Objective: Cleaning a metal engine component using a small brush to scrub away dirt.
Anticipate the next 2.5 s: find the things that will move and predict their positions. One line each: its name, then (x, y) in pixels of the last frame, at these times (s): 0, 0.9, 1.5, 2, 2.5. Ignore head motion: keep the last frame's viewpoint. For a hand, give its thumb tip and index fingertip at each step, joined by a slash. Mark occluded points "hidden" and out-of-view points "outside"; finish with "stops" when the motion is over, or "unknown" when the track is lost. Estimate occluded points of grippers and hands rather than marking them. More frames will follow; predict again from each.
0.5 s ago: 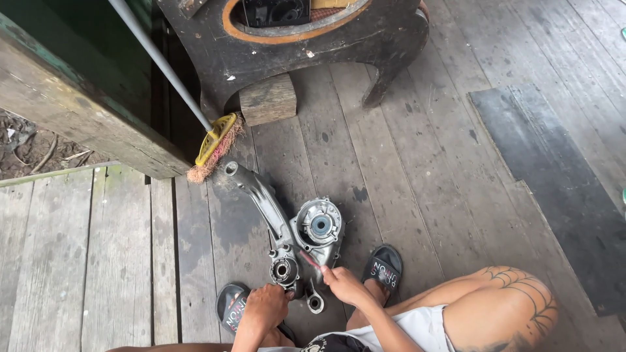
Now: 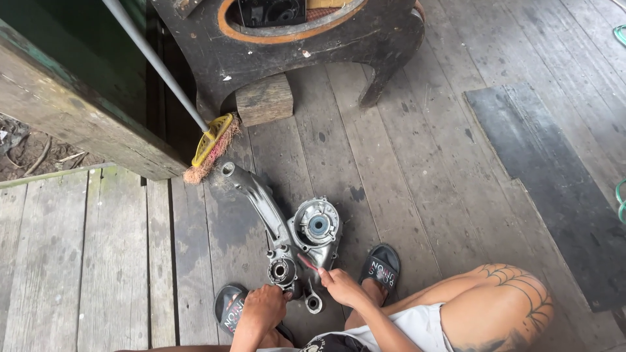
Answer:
small red-handled brush: (308, 263) (307, 266) (319, 259) (331, 272) (334, 304)
left hand: (287, 294)/(275, 305) (289, 295)/(276, 306) (295, 295)/(285, 305) (296, 295)/(286, 308) (294, 297)/(286, 310)
right hand: (323, 269)/(328, 288) (321, 272)/(328, 292) (330, 268)/(337, 289) (341, 276)/(352, 295) (347, 303)/(357, 316)

